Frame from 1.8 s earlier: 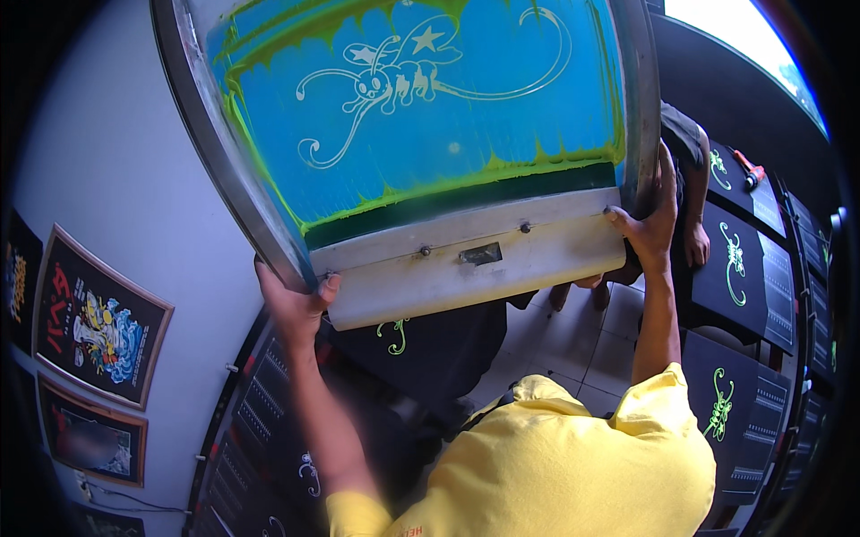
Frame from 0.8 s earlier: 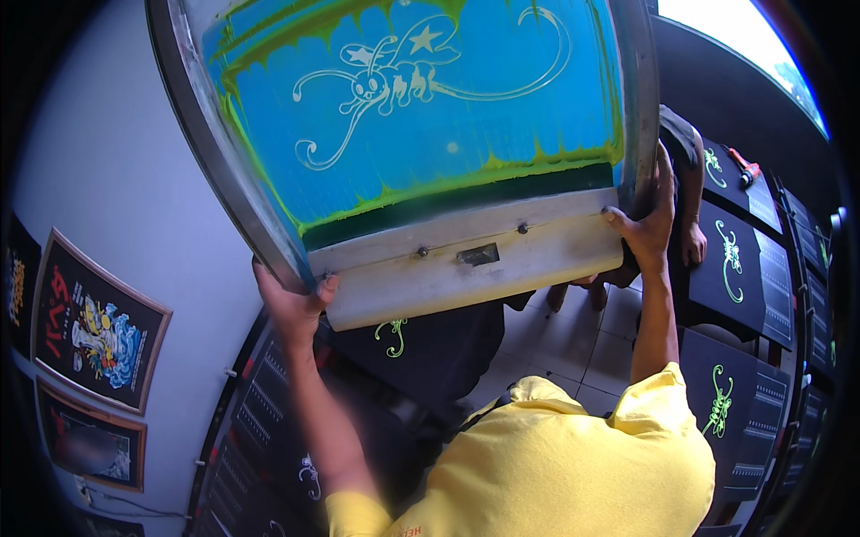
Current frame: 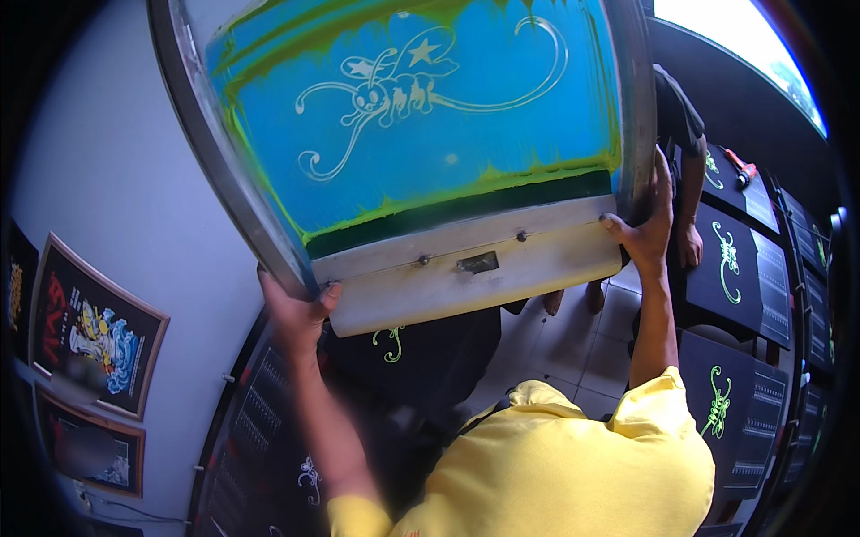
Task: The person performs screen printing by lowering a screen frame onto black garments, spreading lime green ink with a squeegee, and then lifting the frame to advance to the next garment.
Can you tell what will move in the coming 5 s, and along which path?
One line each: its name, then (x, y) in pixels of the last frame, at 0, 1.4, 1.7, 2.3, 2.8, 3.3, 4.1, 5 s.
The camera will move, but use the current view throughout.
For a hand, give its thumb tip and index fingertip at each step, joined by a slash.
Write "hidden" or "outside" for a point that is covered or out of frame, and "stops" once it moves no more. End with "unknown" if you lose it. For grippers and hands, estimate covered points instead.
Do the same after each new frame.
aluminium screen printing frame with blue stencil: (406, 78) (425, 127) (420, 129) (470, 113) (462, 111) (460, 110) (460, 109) (435, 106)
metal-handled squeegee with green blade: (470, 262) (482, 257) (482, 257) (519, 213) (511, 207) (508, 207) (506, 211) (490, 268)
left hand: (340, 285)/(280, 244) (403, 256)/(329, 219) (404, 255)/(328, 219) (410, 254)/(336, 217) (412, 254)/(336, 216) (410, 253)/(335, 214) (411, 256)/(335, 216) (375, 293)/(303, 246)

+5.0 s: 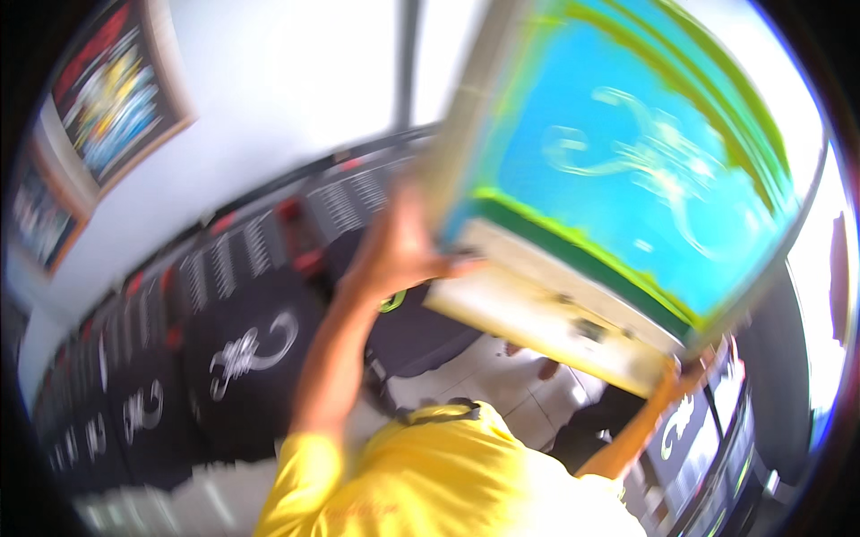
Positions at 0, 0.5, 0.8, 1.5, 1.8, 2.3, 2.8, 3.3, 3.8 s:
aluminium screen printing frame with blue stencil: (642, 158) (618, 150) (617, 152) (609, 154) (609, 153) (610, 154) (443, 192) (277, 301) (263, 334)
metal-handled squeegee with green blade: (567, 315) (538, 320) (539, 321) (534, 326) (536, 326) (536, 320) (438, 363) (340, 426) (322, 440)
left hand: (479, 267)/(440, 158) (425, 257)/(388, 171) (423, 261)/(386, 168) (417, 265)/(381, 178) (414, 264)/(378, 180) (430, 268)/(390, 193) (334, 353)/(288, 298) (266, 444)/(237, 425) (259, 459)/(236, 444)
right hand: (673, 351)/(710, 342) (638, 359)/(703, 349) (635, 358)/(702, 349) (633, 361)/(700, 345) (634, 361)/(701, 344) (645, 345)/(706, 325) (556, 350)/(610, 301) (417, 382)/(448, 323) (386, 400)/(412, 345)

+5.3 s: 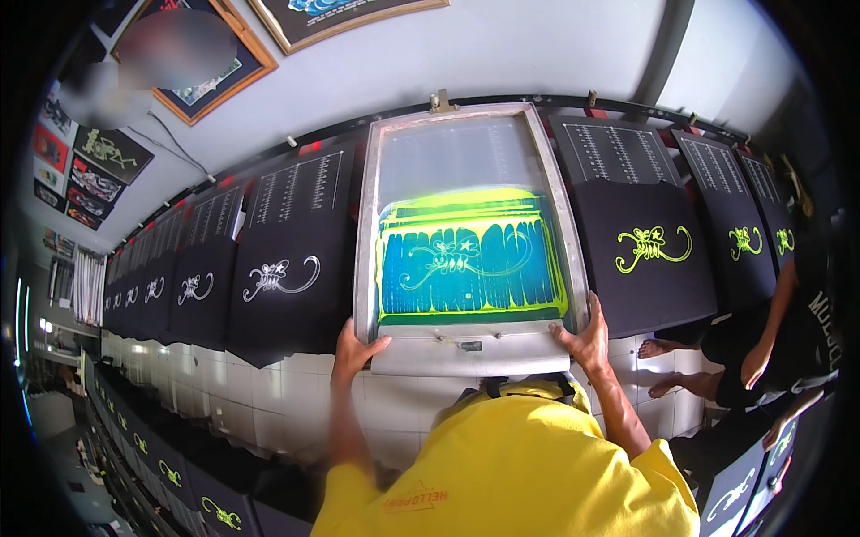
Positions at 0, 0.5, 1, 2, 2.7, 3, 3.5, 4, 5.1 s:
aluminium screen printing frame with blue stencil: (464, 228) (469, 229) (469, 230) (481, 225) (470, 228) (464, 227) (466, 229) (462, 238) (460, 231)
metal-handled squeegee with green blade: (469, 346) (468, 348) (467, 351) (466, 359) (473, 351) (473, 349) (475, 349) (470, 346) (468, 215)
left hand: (388, 340)/(368, 319) (386, 342)/(367, 323) (381, 345)/(360, 324) (371, 354)/(355, 329) (357, 318)/(362, 322) (357, 316)/(363, 330) (361, 315)/(364, 331) (345, 352)/(349, 346) (479, 364)/(482, 380)
right hand: (552, 330)/(593, 293) (550, 333)/(592, 295) (547, 335)/(591, 298) (569, 326)/(586, 303) (588, 312)/(590, 295) (594, 312)/(592, 295) (594, 312)/(593, 295) (511, 369)/(501, 339) (494, 222)/(490, 207)

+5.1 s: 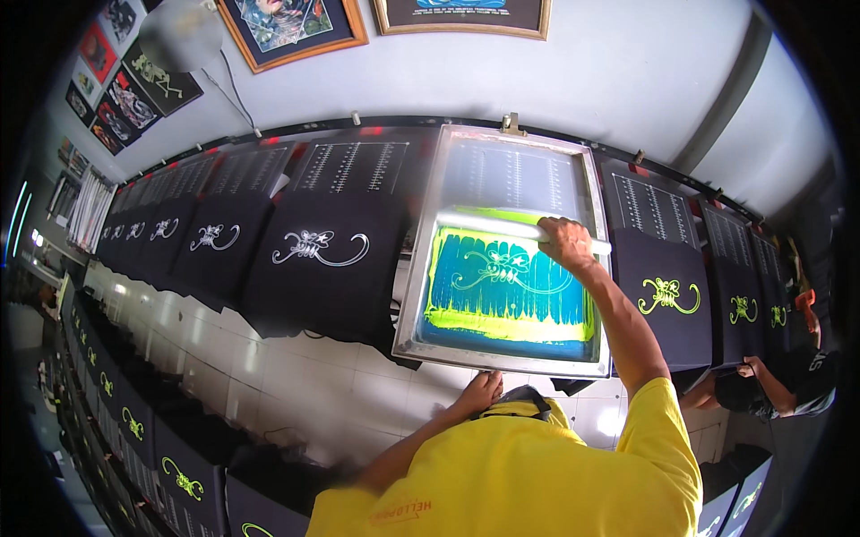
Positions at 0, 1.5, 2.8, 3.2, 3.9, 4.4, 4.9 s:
metal-handled squeegee with green blade: (521, 231) (508, 333) (516, 297) (513, 324) (514, 254) (509, 342) (508, 347)
left hand: (501, 371)/(499, 387) (481, 368)/(479, 361) (433, 290)/(448, 275) (428, 326)/(444, 309) (438, 245)/(447, 236) (425, 350)/(441, 327) (435, 346)/(426, 309)
right hand: (543, 243)/(542, 229) (543, 344)/(544, 335) (587, 312)/(588, 303) (584, 338)/(583, 327) (585, 262)/(585, 258) (569, 364)/(574, 342) (583, 352)/(597, 331)

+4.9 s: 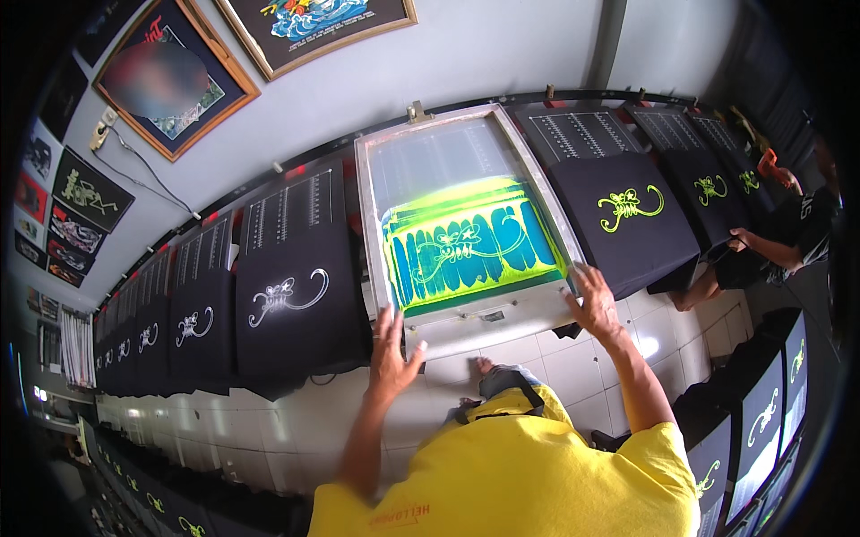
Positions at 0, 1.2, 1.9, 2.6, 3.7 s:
aluminium screen printing frame with blue stencil: (460, 222) (433, 227) (291, 281) (292, 270) (298, 277)
metal-handled squeegee with green blade: (490, 318) (475, 335) (322, 373) (317, 360) (313, 357)
left hand: (422, 344)/(400, 313) (352, 323)/(357, 325) (246, 358)/(250, 361) (244, 342)/(249, 344) (241, 339)/(241, 349)
right hand: (566, 294)/(571, 269) (582, 258)/(587, 275) (414, 313)/(419, 322) (404, 304)/(409, 310) (399, 304)/(403, 310)

